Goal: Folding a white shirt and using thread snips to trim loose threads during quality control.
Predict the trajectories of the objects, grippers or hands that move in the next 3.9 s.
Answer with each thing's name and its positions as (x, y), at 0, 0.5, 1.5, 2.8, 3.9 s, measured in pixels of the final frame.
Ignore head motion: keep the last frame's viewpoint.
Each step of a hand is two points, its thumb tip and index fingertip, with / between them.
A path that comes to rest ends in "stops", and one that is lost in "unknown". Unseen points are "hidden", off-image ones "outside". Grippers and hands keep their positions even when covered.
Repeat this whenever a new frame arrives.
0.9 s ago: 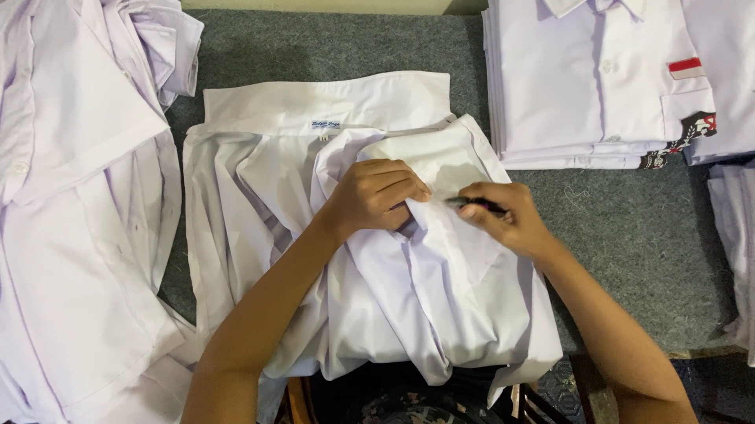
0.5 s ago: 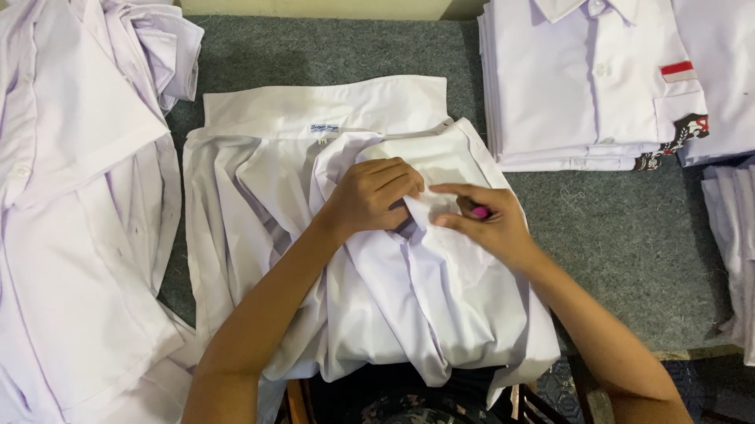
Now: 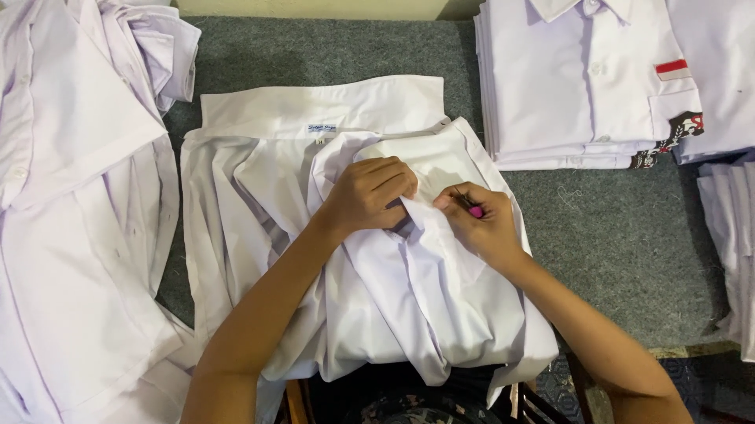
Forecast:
pink and black thread snips: (470, 206) (567, 144) (499, 171) (478, 231) (493, 191)
left hand: (410, 179)/(404, 196) (408, 179)/(404, 195) (406, 189)/(413, 187) (431, 204)/(433, 196) (439, 194)/(437, 185)
right hand: (436, 200)/(438, 204) (543, 131)/(532, 158) (487, 175)/(497, 166) (465, 238)/(442, 227) (461, 193)/(463, 189)

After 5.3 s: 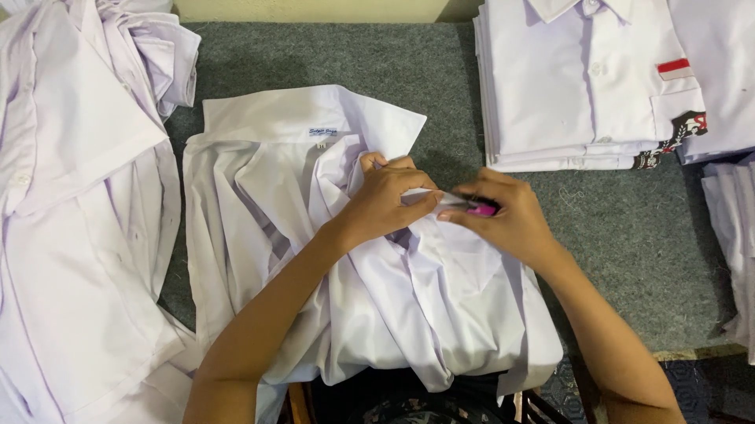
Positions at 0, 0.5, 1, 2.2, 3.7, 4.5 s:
pink and black thread snips: (474, 205) (495, 193) (485, 217) (488, 205) (467, 225) (516, 195)
left hand: (439, 197)/(437, 199) (438, 194)/(437, 198) (431, 188)/(430, 193) (431, 172)/(435, 183) (426, 173)/(426, 192) (429, 173)/(422, 192)
right hand: (444, 210)/(453, 193) (467, 193)/(473, 203) (461, 217)/(457, 196) (473, 209)/(485, 181) (439, 229)/(448, 197) (473, 197)/(479, 185)

